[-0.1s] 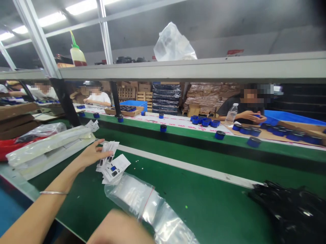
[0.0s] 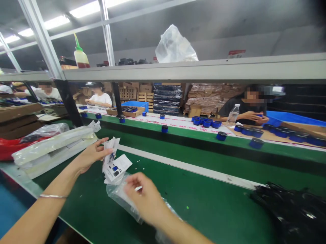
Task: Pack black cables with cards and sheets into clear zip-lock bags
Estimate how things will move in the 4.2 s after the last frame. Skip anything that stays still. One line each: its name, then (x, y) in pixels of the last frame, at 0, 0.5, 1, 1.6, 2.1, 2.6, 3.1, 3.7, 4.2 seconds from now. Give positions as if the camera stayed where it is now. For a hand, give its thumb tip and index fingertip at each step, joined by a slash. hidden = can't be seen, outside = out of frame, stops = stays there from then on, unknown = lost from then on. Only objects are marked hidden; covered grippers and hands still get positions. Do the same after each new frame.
stack of white instruction cards: (111, 152) (173, 180) (204, 205) (205, 208) (206, 208) (205, 207) (207, 206) outside outside
left hand: (115, 148)/(111, 139) (175, 193)/(182, 177) (210, 213)/(208, 194) (196, 207)/(194, 206) (196, 205)/(196, 197) (193, 202)/(194, 190) (191, 200)/(195, 203) (201, 206)/outside (208, 238)/outside
right hand: (121, 187)/(124, 183) (178, 187)/(176, 187) (206, 210)/(199, 200) (214, 218)/(207, 200) (215, 216)/(216, 199) (219, 215)/(218, 199) (221, 216)/(215, 212) outside outside

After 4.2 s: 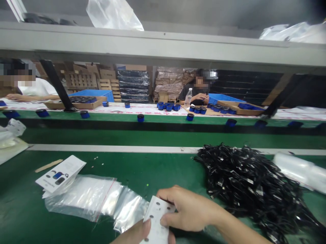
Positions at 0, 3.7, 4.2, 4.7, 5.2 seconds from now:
stack of white instruction cards: (158, 220) hidden hidden (159, 208) (158, 208)

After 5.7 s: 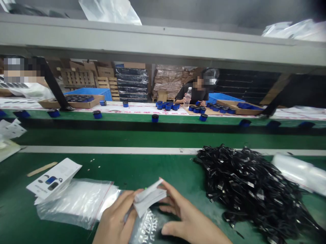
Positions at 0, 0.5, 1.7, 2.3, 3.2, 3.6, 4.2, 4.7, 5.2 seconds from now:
stack of white instruction cards: (149, 197) (154, 193) (150, 175) (149, 176) (148, 177) (148, 177) (146, 176) (139, 183) (150, 216)
small stack of clear zip-lock bags: (143, 227) (143, 227) (144, 220) (146, 221) (145, 217) (143, 218) (144, 225) (141, 207) (141, 207)
left hand: (134, 206)/(145, 194) (142, 206)/(149, 188) (144, 242)/(145, 204) (146, 239)/(144, 203) (146, 229)/(146, 204) (140, 220)/(141, 210) (146, 228)/(146, 216) (142, 195)/(137, 174) (147, 205)/(148, 194)
right hand: (161, 235)/(159, 181) (159, 195)/(151, 183) (164, 205)/(158, 204) (155, 187)/(150, 176) (161, 218)/(158, 215) (154, 220)/(152, 216) (151, 187)/(148, 176) (145, 203)/(140, 188) (154, 203)/(149, 198)

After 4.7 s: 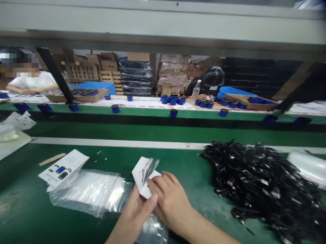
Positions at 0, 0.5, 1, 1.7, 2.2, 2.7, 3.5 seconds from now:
stack of white instruction cards: (146, 176) (158, 209) (158, 215) (154, 223) (155, 225) (161, 228) (158, 208)
left hand: (150, 188)/(144, 168) (155, 198)/(155, 187) (158, 210)/(164, 199) (133, 187)/(167, 193) (157, 224)/(148, 186) (160, 222)/(166, 218) (155, 206)/(150, 206)
right hand: (153, 196)/(147, 181) (162, 197)/(158, 192) (168, 206)/(157, 191) (158, 228)/(146, 205) (165, 212)/(166, 181) (163, 225)/(171, 233) (156, 233)/(156, 209)

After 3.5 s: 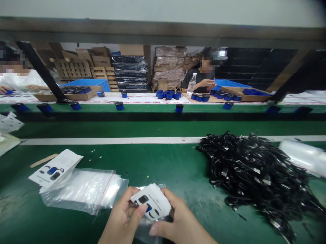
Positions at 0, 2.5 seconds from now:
stack of white instruction cards: (151, 203) (159, 158)
left hand: (148, 201)/(144, 201) (147, 159)/(158, 160)

